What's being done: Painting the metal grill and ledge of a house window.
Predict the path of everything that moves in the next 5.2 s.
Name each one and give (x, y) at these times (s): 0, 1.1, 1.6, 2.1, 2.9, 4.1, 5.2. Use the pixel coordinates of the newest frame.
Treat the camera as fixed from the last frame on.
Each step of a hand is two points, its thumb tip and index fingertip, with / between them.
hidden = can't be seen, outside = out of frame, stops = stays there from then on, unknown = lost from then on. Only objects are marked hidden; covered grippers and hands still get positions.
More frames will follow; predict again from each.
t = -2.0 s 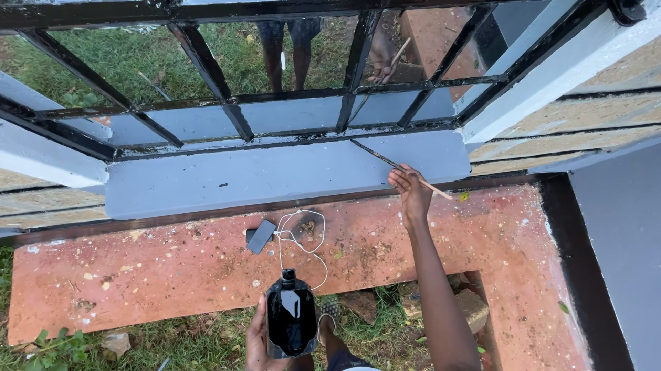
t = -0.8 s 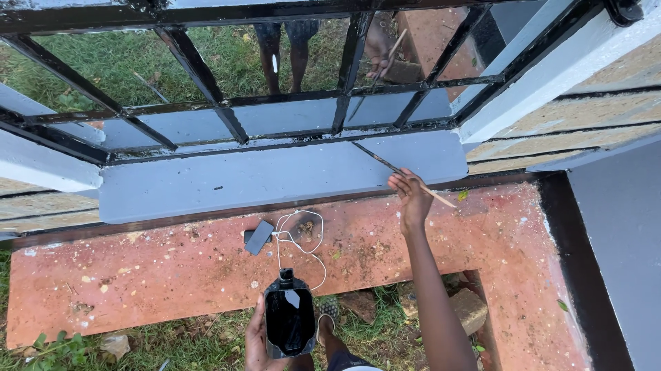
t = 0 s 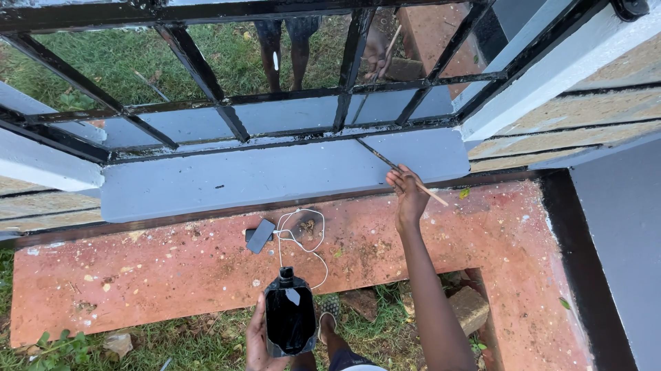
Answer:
thin wooden-handled paintbrush: (402, 172) (429, 175) (419, 168) (424, 167) (430, 172) (384, 306) (428, 337)
cut-open plastic container of black paint: (290, 314) (294, 314) (294, 314) (292, 316) (293, 314) (323, 302) (296, 293)
left hand: (261, 298)/(284, 288) (266, 297)/(289, 287) (266, 299)/(285, 290) (266, 300)/(282, 290) (269, 300)/(282, 287) (290, 277)/(319, 276) (261, 267)/(286, 268)
right hand: (405, 175)/(401, 164) (433, 176)/(430, 168) (429, 165)/(417, 163) (434, 163)/(424, 160) (441, 170)/(431, 164) (369, 304)/(367, 305) (435, 346)/(435, 333)

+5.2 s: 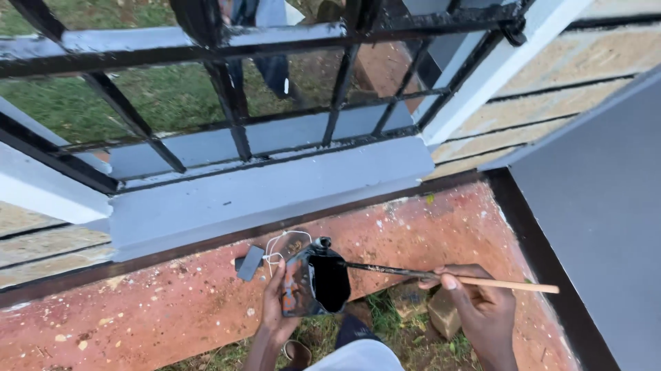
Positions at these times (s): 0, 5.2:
thin wooden-handled paintbrush: (442, 277) (403, 155)
right hand: (449, 281)/(446, 273) (407, 158)/(404, 151)

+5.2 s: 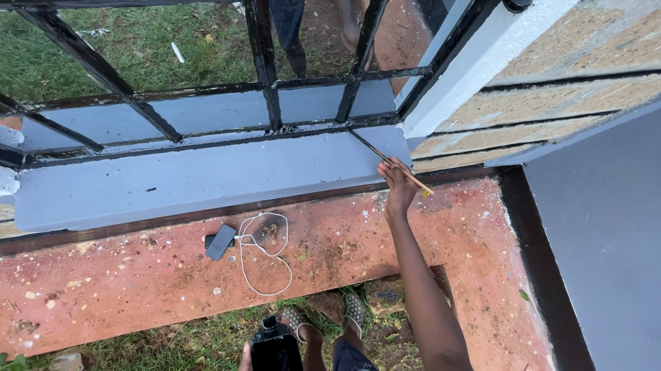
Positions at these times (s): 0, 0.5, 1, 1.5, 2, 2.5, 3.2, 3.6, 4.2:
thin wooden-handled paintbrush: (390, 162) (401, 161) (422, 183) (413, 332) (444, 279) (414, 300) (510, 276) (486, 253) (511, 246)
cut-open plastic container of black paint: hidden hidden (281, 330) (316, 319) (331, 317) (348, 304) (346, 294) (354, 288) (347, 284)
right hand: (393, 166)/(393, 157) (403, 165)/(404, 156) (433, 186)/(431, 176) (395, 337)/(386, 331) (443, 283)/(429, 274) (403, 305)/(394, 300) (516, 284)/(501, 274) (514, 250)/(497, 239) (539, 244)/(520, 234)

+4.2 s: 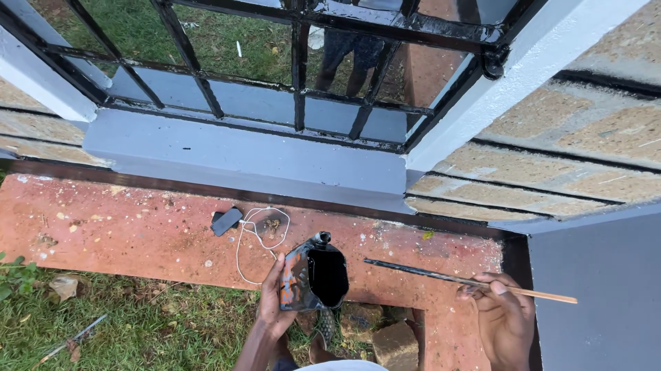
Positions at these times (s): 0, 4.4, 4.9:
thin wooden-handled paintbrush: (468, 281) (404, 193) (408, 193)
right hand: (494, 287)/(479, 273) (407, 196)/(409, 188) (410, 196)/(411, 187)

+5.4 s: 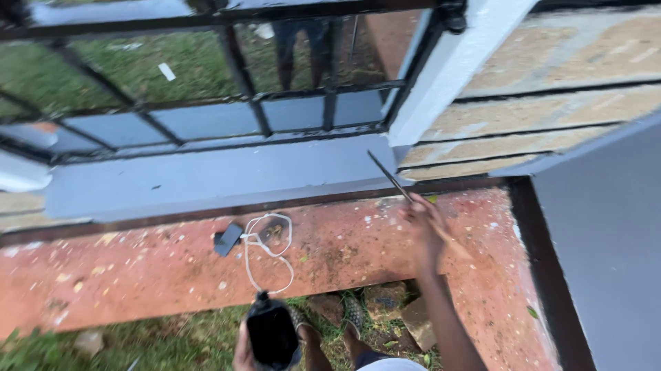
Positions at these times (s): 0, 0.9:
thin wooden-handled paintbrush: (417, 206) (411, 281)
right hand: (420, 209)/(419, 195) (399, 285)/(387, 282)

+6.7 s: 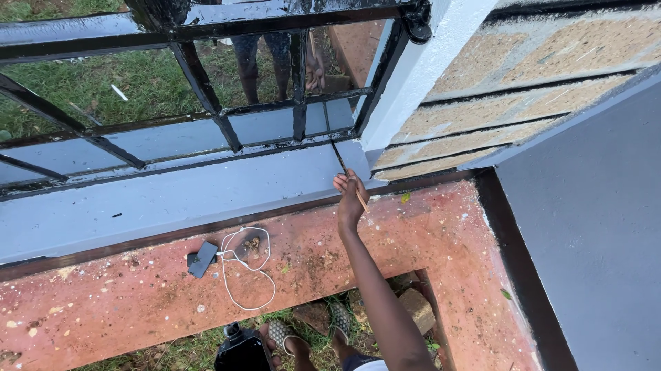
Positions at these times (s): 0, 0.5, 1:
thin wooden-handled paintbrush: (348, 175) (351, 182) (362, 174)
right hand: (353, 176)/(351, 169) (355, 182)/(350, 174) (367, 173)/(359, 165)

